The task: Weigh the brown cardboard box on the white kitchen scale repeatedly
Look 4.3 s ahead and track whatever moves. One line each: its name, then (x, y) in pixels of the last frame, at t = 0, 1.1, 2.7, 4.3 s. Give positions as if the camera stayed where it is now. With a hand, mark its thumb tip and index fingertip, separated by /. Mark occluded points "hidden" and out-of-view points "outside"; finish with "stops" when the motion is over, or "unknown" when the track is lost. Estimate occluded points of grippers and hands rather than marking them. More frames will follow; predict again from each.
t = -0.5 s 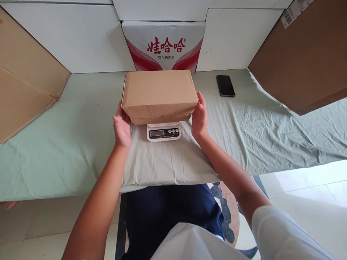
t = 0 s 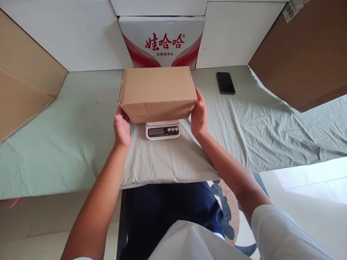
small brown cardboard box: (158, 93) (158, 93) (158, 93) (157, 74)
left hand: (110, 116)/(129, 103) (115, 115)/(132, 107) (117, 118)/(132, 105) (125, 77)/(134, 74)
right hand: (199, 101)/(194, 88) (198, 100)/(189, 87) (195, 102)/(187, 88) (178, 77)/(176, 68)

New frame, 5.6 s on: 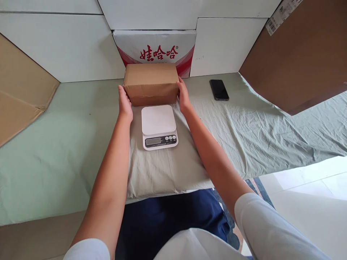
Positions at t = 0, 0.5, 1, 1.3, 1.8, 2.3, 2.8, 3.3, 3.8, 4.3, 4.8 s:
small brown cardboard box: (152, 84) (152, 84) (145, 72) (150, 91) (152, 103) stops
left hand: (117, 84)/(129, 82) (118, 83)/(131, 83) (99, 80)/(123, 77) (100, 123)/(128, 99) (114, 132)/(130, 115) (115, 131)/(129, 115) (115, 130)/(130, 115) (95, 129)/(117, 106) (97, 128)/(122, 107) (98, 126)/(122, 106) (106, 125)/(123, 106)
right hand: (177, 80)/(173, 76) (173, 85)/(170, 79) (171, 71)/(169, 60) (184, 101)/(179, 83) (183, 115)/(179, 96) (183, 114)/(179, 95) (183, 115)/(180, 95) (195, 107)/(189, 92) (195, 108)/(190, 94) (194, 109)/(191, 94) (194, 109)/(188, 95)

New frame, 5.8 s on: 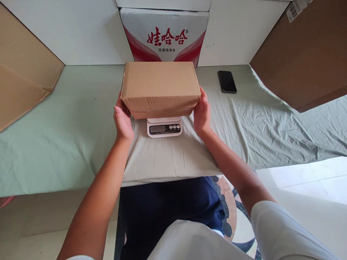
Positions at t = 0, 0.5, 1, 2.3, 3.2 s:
small brown cardboard box: (160, 89) (161, 89) (162, 87) (158, 69) (158, 71)
left hand: (113, 107)/(129, 92) (117, 110)/(134, 95) (116, 107)/(137, 94) (120, 70)/(138, 72) (113, 72)/(134, 73)
right hand: (203, 97)/(195, 87) (201, 98)/(190, 89) (195, 100)/(187, 91) (184, 70)/(182, 67) (185, 73)/(183, 66)

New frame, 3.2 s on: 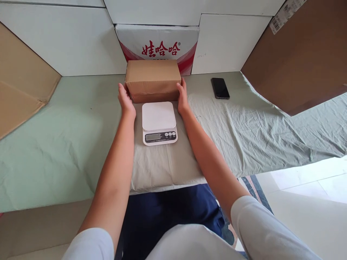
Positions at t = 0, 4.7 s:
small brown cardboard box: (153, 81) (154, 100)
right hand: (179, 82)/(177, 75) (186, 115)/(187, 96)

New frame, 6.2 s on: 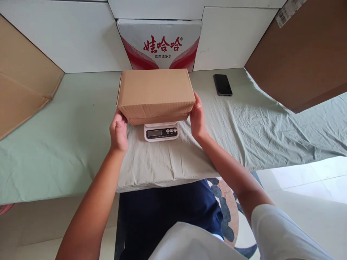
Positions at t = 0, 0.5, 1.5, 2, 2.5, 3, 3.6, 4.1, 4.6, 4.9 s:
small brown cardboard box: (156, 95) (157, 95) (155, 72) (155, 76) (155, 76) (155, 76) (153, 74) (152, 84) (154, 94) (155, 95)
left hand: (116, 120)/(130, 105) (121, 123)/(133, 103) (122, 74)/(135, 76) (119, 77)/(133, 80) (100, 79)/(118, 77) (116, 81)/(129, 78) (121, 73)/(132, 76) (116, 110)/(132, 98) (122, 122)/(136, 106) (124, 123)/(136, 108)
right hand: (197, 103)/(191, 91) (189, 106)/(182, 94) (179, 73)/(175, 67) (178, 78)/(176, 73) (187, 75)/(187, 72) unknown

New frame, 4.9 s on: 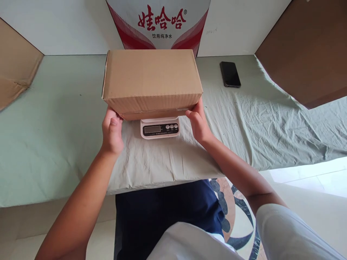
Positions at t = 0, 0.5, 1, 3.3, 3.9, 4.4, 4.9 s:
small brown cardboard box: (152, 84) (152, 84) (152, 84) (153, 60) stops
left hand: (114, 119)/(130, 99) (107, 118)/(122, 95) (99, 115)/(118, 94) (110, 65)/(136, 76) (90, 65)/(110, 64) (111, 69)/(126, 65) (115, 66)/(127, 67)
right hand: (185, 111)/(184, 86) (194, 104)/(193, 80) (204, 100)/(200, 79) (176, 67)/(174, 62) (186, 65)/(187, 56) (179, 65)/(174, 56) (179, 65)/(173, 55)

